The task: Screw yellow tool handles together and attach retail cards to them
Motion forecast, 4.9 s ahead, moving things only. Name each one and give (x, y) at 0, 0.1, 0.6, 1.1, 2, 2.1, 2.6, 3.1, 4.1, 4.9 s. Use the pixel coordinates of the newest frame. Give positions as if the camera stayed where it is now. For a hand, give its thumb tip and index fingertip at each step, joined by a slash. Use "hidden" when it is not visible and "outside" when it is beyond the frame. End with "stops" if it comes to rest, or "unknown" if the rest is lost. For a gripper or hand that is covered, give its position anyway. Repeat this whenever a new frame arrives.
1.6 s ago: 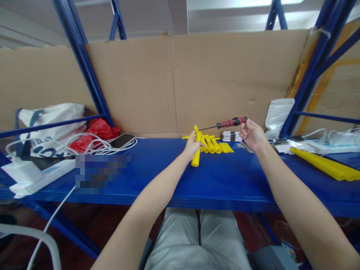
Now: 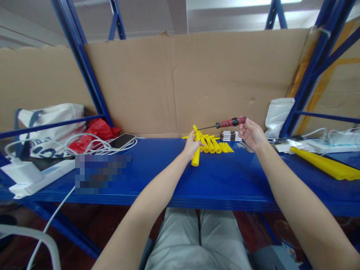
yellow T-shaped scraper handle: (196, 149) (196, 149) (197, 149) (197, 149) (198, 150) (198, 149) (197, 149) (197, 150) (201, 156) (200, 155)
red and black screwdriver: (225, 124) (225, 124) (226, 126) (227, 127) (228, 127) (229, 129) (226, 137) (218, 145) (214, 154) (213, 154)
left hand: (202, 143)/(198, 129) (202, 143)/(198, 129) (202, 143)/(198, 129) (203, 143)/(199, 129) (203, 143)/(199, 130) (202, 142)/(197, 130) (202, 142)/(195, 131) (200, 142)/(197, 131) (204, 150)/(208, 141) (204, 148)/(205, 139)
right hand: (244, 115)/(243, 121) (243, 116)/(244, 122) (243, 117)/(245, 123) (245, 115)/(241, 121) (242, 117)/(244, 121) (242, 118)/(246, 122) (234, 123)/(238, 127) (225, 137)/(230, 140) (219, 152)/(226, 154) (243, 143)/(249, 143)

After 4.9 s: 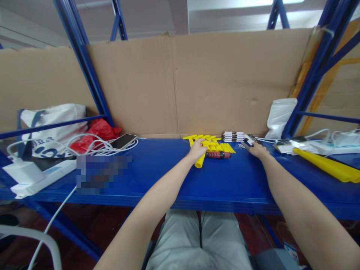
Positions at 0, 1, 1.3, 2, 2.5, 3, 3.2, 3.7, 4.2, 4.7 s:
yellow T-shaped scraper handle: (201, 156) (201, 156) (201, 156) (200, 156) (190, 140) (186, 137) (191, 136) (211, 142) (215, 153) (218, 154)
black and white retail card: (251, 140) (253, 130) (241, 121) (219, 131) (219, 130) (218, 131) (213, 132) (207, 134) (208, 135) (209, 132)
left hand: (205, 149)/(206, 139) (204, 148)/(205, 140) (202, 147)/(205, 140) (207, 149)/(204, 148) (189, 132)/(189, 136) (180, 132)/(182, 133) (185, 131)/(187, 133) (200, 133)/(200, 134) (208, 141)/(207, 139) (201, 128)/(204, 134)
right hand: (244, 144)/(251, 143) (262, 132)/(262, 132) (244, 130)/(251, 127) (227, 135)/(232, 135) (227, 134)/(232, 133) (224, 132)/(231, 132) (220, 134)/(227, 134) (216, 136)/(221, 136) (217, 138)/(221, 137) (219, 136)/(223, 135)

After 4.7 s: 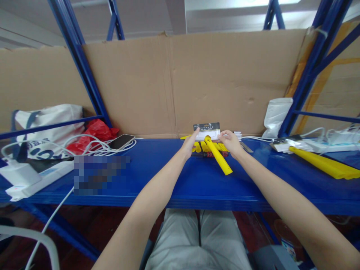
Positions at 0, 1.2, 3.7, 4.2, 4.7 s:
yellow T-shaped scraper handle: (216, 153) (218, 155) hidden hidden (319, 155)
black and white retail card: (206, 132) (204, 139) hidden hidden (294, 139)
left hand: (199, 128)/(202, 133) (197, 137)/(194, 133) (197, 138)/(196, 135) (195, 138)/(196, 136) (193, 149)/(191, 142)

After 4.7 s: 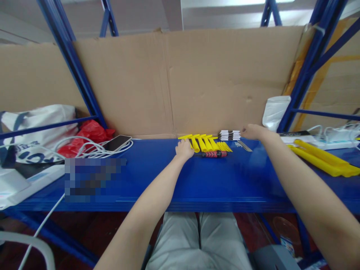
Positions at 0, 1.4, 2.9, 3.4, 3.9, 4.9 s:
yellow T-shaped scraper handle: (189, 143) (209, 140) (204, 144) (204, 144) (204, 145) hidden
left hand: (192, 149)/(189, 142) (204, 147)/(206, 139) (205, 148)/(200, 146) stops
right hand: (240, 134)/(242, 134) (233, 130)/(230, 132) unknown

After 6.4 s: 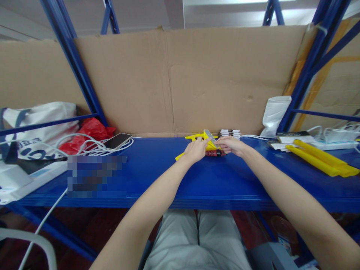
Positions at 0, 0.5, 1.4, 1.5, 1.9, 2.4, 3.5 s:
metal scraper blade: (211, 137) (220, 144) (213, 143) (213, 143) (213, 143) (213, 143) hidden
small yellow clamp plate: hidden hidden (229, 148) (228, 148) (227, 146) (234, 137) (213, 144)
left hand: (206, 145)/(210, 138) (212, 149)/(218, 142) (206, 148)/(210, 142) (206, 148)/(210, 141) (207, 148)/(210, 141) (207, 148)/(211, 142) (209, 149)/(208, 138)
right hand: (211, 143)/(219, 143) (216, 138)/(219, 140) (227, 145)/(229, 149) (226, 146)/(229, 150) (229, 146)/(229, 147) (235, 136)/(234, 137) (212, 140)/(216, 142)

